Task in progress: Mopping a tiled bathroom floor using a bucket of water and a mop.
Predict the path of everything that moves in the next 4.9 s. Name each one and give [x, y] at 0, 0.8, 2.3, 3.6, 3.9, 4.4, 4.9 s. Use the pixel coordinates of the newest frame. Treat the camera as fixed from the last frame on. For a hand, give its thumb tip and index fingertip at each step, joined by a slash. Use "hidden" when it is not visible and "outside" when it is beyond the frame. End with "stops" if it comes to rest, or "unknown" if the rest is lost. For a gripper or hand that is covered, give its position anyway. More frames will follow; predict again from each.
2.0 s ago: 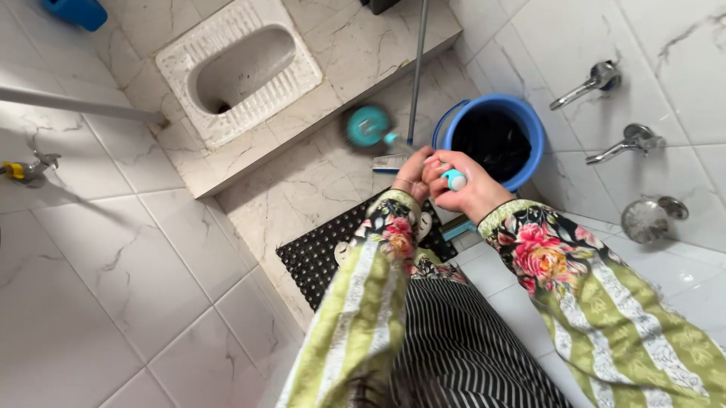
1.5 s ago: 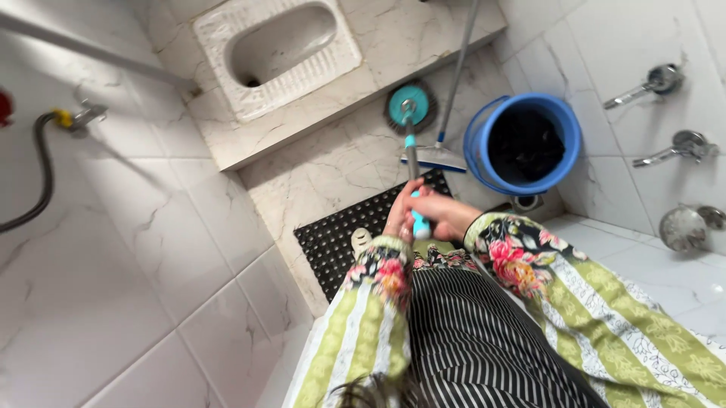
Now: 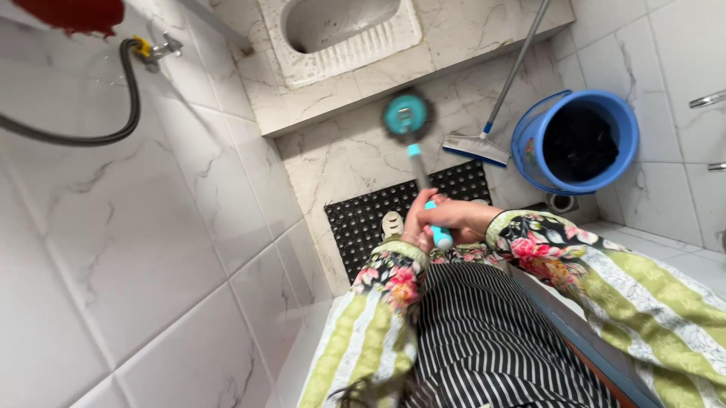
turquoise round-head spin mop: [415, 156] [424, 150] [457, 145] outside outside outside outside
dark blue and white squeegee with gray pole: [520, 59] [520, 59] [520, 59] [537, 20] [524, 24] [573, 10] outside
left hand: [438, 185]/[434, 197] [464, 173]/[462, 178] [452, 138]/[455, 145] outside outside outside outside
right hand: [419, 224]/[430, 217] [459, 188]/[461, 183] [447, 148]/[445, 162] [527, 20]/[540, 18] [517, 19]/[539, 21] [562, 14]/[564, 19] outside

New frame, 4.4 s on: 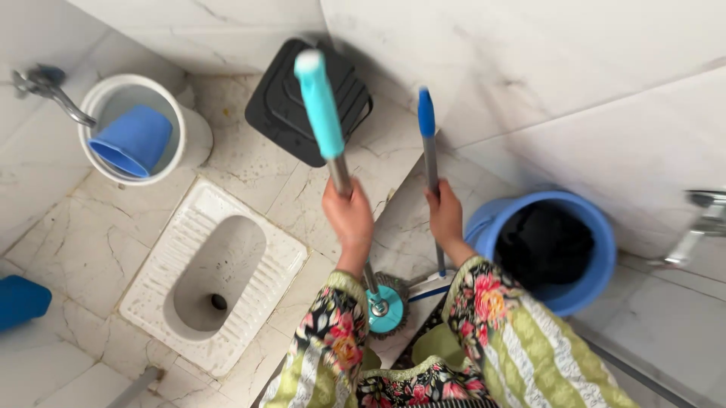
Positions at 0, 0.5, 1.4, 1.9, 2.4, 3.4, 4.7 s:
turquoise round-head spin mop: [344, 193] [347, 259] [359, 283] [368, 278] [365, 291] outside outside
dark blue and white squeegee with gray pole: [433, 187] [464, 156] [427, 182] [447, 37] [423, 20] [396, 69] [396, 69]
left hand: [352, 183]/[356, 187] [361, 248]/[354, 260] [376, 245]/[371, 264] [390, 250]/[378, 268] [391, 255]/[376, 280] [425, 362]/[426, 349] outside
right hand: [424, 190]/[431, 187] [458, 163]/[493, 152] [420, 226]/[426, 214] outside [423, 3]/outside outside outside

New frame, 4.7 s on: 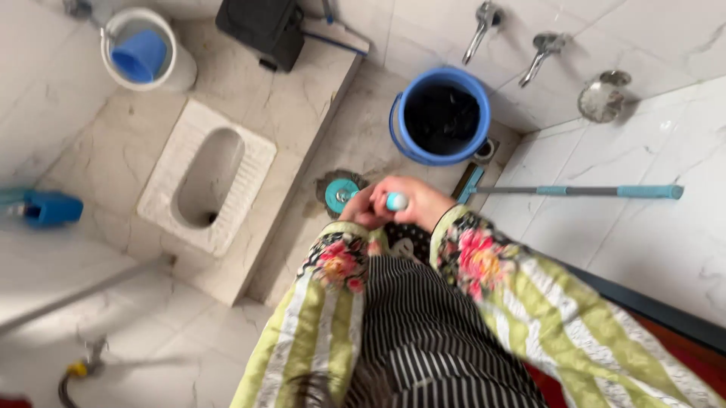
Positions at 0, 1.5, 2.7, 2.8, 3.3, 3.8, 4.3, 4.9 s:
turquoise round-head spin mop: [357, 198] [380, 84] [356, 233] [344, 248] [375, 228] [379, 190] [393, 117] [409, 94]
left hand: [374, 188]/[375, 194] [398, 97]/[401, 105] [387, 248]/[386, 258] [381, 254]/[381, 263] [390, 228]/[392, 231] [370, 197]/[365, 186] [409, 107]/[404, 120] [418, 85]/[411, 98]
right hand: [376, 198]/[383, 194] [374, 120]/[384, 124] [371, 258]/[379, 277] [365, 264]/[373, 282] [398, 240]/[404, 246] [372, 182]/[375, 193] [424, 136]/[425, 140] [448, 130]/[465, 127]

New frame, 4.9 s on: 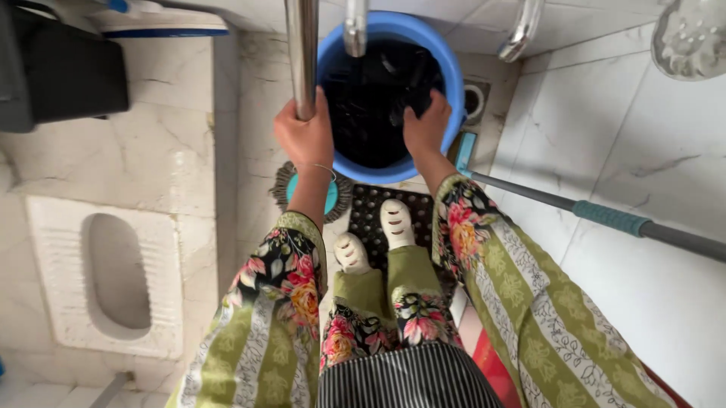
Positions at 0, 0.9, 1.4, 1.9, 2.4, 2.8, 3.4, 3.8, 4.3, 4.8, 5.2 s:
turquoise round-head spin mop: [304, 111] [288, 133] [262, 175] [255, 182] [274, 196] [273, 202] [271, 213] [281, 253] [308, 380] [383, 265] [436, 184]
blue bucket with handle: [386, 97] [386, 97] [382, 94] [385, 99] [329, 81] [266, 85] [251, 83] stops
left hand: [313, 89]/[311, 117] [305, 115]/[304, 139] [290, 164]/[285, 181] [271, 173]/[268, 179] [282, 195]/[280, 187] [282, 199]/[282, 193] [291, 228]/[280, 203] [306, 276]/[304, 240] [328, 330]/[344, 341] [421, 234]/[429, 243] [453, 206]/[457, 230]
right hand: [409, 109]/[436, 94] [429, 154]/[427, 173] [414, 116]/[409, 136] [414, 119]/[411, 121] [328, 100]/[338, 111] [258, 137]/[280, 130] [217, 96]/[224, 90] [257, 250]/[265, 228] outside [445, 379]/[456, 368] [460, 286]/[474, 279]

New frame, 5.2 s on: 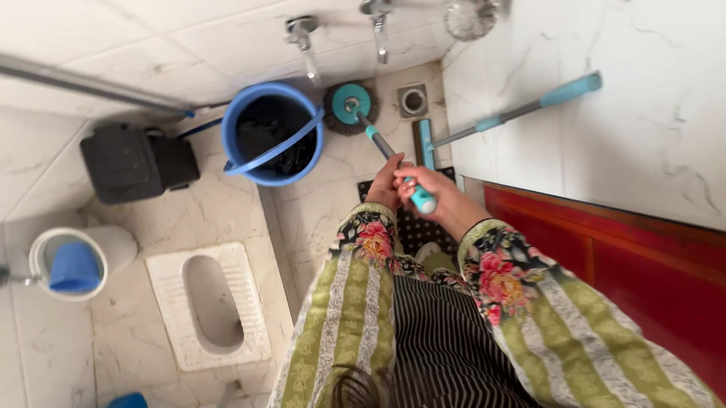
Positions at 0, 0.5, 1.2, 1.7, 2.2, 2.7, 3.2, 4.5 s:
turquoise round-head spin mop: [377, 138] [442, 114] [449, 122] [442, 120] [463, 138] [464, 136] [474, 145] [465, 154]
light blue and gray floor wiper: [499, 119] [499, 119] [499, 119] [499, 119] [497, 147] [511, 190] [546, 228] [546, 228]
left hand: [398, 152]/[404, 164] [459, 141]/[455, 155] [458, 159]/[457, 164] [446, 125]/[449, 131] [473, 151]/[475, 155] [470, 136]/[465, 138] [491, 149]/[484, 162] [480, 181]/[475, 179]
right hand: [398, 174]/[405, 170] [455, 150]/[460, 151] [468, 156]/[467, 163] [503, 131]/[513, 133] [531, 147]/[536, 140] [535, 185]/[539, 190] [493, 182]/[481, 200] [495, 196]/[494, 200]

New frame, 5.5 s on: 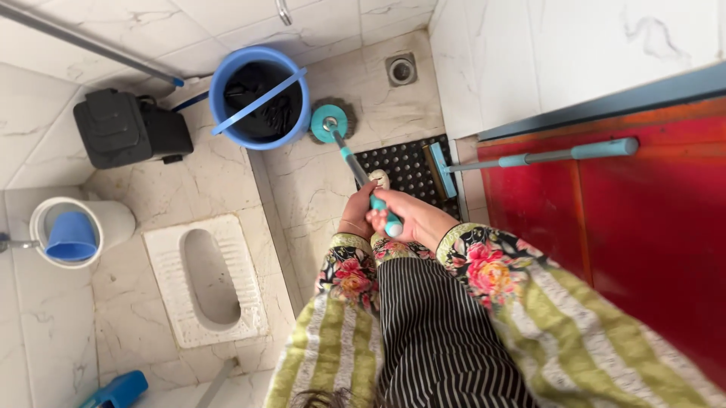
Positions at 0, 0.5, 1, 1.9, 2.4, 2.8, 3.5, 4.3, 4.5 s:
turquoise round-head spin mop: [351, 161] [435, 157] [396, 167] [438, 48] [432, 38] [431, 68] [443, 122] [448, 147] [446, 152]
left hand: [376, 182]/[381, 188] [462, 176]/[458, 181] [406, 181]/[411, 192] [456, 89]/[454, 101] [451, 82]/[447, 97] [444, 112]/[435, 121] [456, 171]/[456, 188] [455, 192]/[456, 210] [462, 200]/[456, 212]
right hand: [376, 195]/[372, 207] [467, 180]/[465, 189] [409, 183]/[408, 197] [462, 64]/[463, 71] [430, 91]/[438, 94] [436, 104]/[440, 113] [461, 181]/[456, 191] [467, 203]/[459, 219] [471, 209]/[460, 224]

